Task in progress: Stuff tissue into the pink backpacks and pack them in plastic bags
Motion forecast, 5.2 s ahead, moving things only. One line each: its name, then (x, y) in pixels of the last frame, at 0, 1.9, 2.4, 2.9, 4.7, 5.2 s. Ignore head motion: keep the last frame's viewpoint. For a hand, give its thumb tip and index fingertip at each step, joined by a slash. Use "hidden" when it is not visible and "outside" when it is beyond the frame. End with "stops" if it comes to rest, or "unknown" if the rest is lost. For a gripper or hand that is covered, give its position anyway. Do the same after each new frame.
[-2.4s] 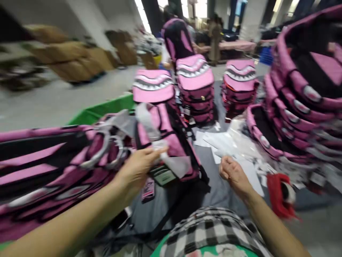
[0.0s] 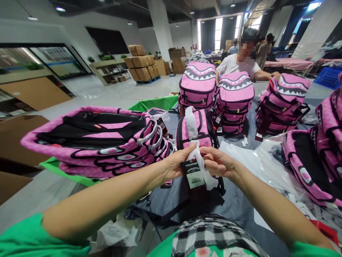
pink and black backpack: (197, 146) (213, 172) (209, 163) (212, 166) (212, 161) (216, 164)
right hand: (200, 147)/(211, 165) (196, 205)/(195, 201) (194, 135)/(189, 134) unknown

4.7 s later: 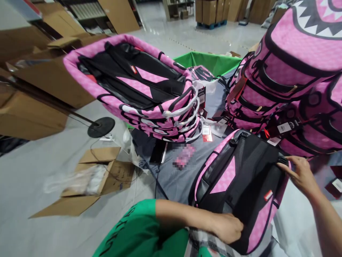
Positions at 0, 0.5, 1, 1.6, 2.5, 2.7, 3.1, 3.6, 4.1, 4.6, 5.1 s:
pink and black backpack: (242, 187) (242, 186) (239, 186) (232, 190) (232, 184) (234, 186) (235, 183) (235, 185) (234, 185) (246, 186) (239, 189)
left hand: (240, 235)/(243, 240) (197, 175)/(201, 180) (203, 147)/(204, 140) (247, 148)/(250, 147) (247, 175)/(248, 160) (246, 177)/(248, 161) (247, 177)/(246, 161) (247, 177)/(246, 160) (245, 177)/(246, 160) (249, 177)/(246, 157) (248, 176)/(247, 157)
right hand: (279, 164)/(282, 160) (270, 156)/(276, 151) (267, 157)/(275, 149) (260, 165)/(267, 159) (254, 156)/(258, 158) (255, 156)/(258, 155) (240, 145)/(238, 145) (235, 141)/(236, 137) (242, 143)/(244, 140) (238, 143)/(237, 142) (238, 141)/(237, 142)

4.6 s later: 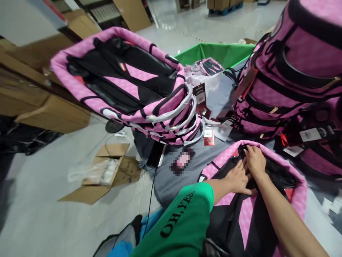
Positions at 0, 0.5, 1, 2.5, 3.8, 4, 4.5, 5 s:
pink and black backpack: (251, 203) (241, 207) (239, 199) (241, 196) (242, 209) (238, 210) (234, 205) (248, 203)
left hand: (256, 193)/(254, 167) (255, 192)/(256, 168) (252, 181)/(253, 170) (229, 208)/(240, 200) (214, 188)/(215, 171) (247, 185)/(252, 170) (243, 182)/(246, 163) (238, 192)/(242, 173)
right hand: (245, 149)/(245, 147) (245, 147)/(244, 147) (246, 157)/(245, 151) (212, 233)/(209, 223) (282, 250)/(285, 239) (272, 206)/(281, 196) (258, 195)/(267, 187) (291, 161)/(294, 168)

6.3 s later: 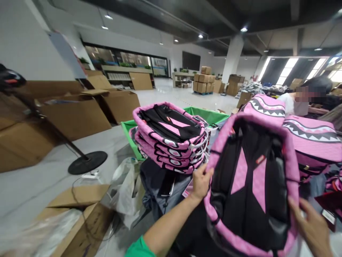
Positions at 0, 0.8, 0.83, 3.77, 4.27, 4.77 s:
pink and black backpack: (252, 184) (168, 115) (168, 115) (178, 117) stops
pink and black backpack: hidden hidden hidden (296, 248) (285, 241) (273, 216)
left hand: (211, 169)/(211, 175) (159, 129)/(156, 127) (159, 129)/(156, 127) (205, 179)/(208, 179) outside/(328, 204) (314, 176)/(300, 189)
right hand: (287, 200)/(288, 203) (226, 243)/(227, 248) (226, 245)/(226, 250) (319, 205)/(335, 216) outside outside

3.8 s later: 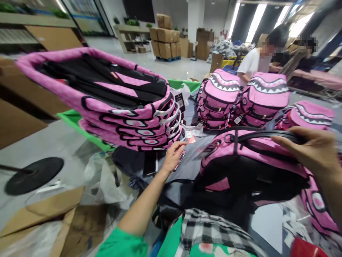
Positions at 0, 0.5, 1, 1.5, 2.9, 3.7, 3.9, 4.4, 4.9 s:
pink and black backpack: (254, 168) (248, 167) (240, 154) (252, 159) (256, 156) (245, 160) (248, 160) (254, 168) (282, 202)
white tissue sheet: (268, 226) (268, 226) (276, 216) (273, 215) (284, 200) (271, 134) (278, 133) (283, 143) hidden
left hand: (184, 145)/(187, 144) (286, 133)/(276, 132) (269, 114)/(259, 127) (253, 113)/(250, 118) (260, 191)/(267, 191) (246, 113)/(232, 122) (248, 117)/(237, 125) (245, 130)/(255, 127) (310, 154)/(308, 162)
right hand: (271, 133)/(279, 139) (300, 155)/(290, 146) (268, 218)/(269, 226) (263, 218)/(263, 223) (276, 206)/(279, 211) (277, 120)/(274, 116) (280, 122)/(273, 120) (293, 142)/(276, 134) (323, 197)/(287, 178)

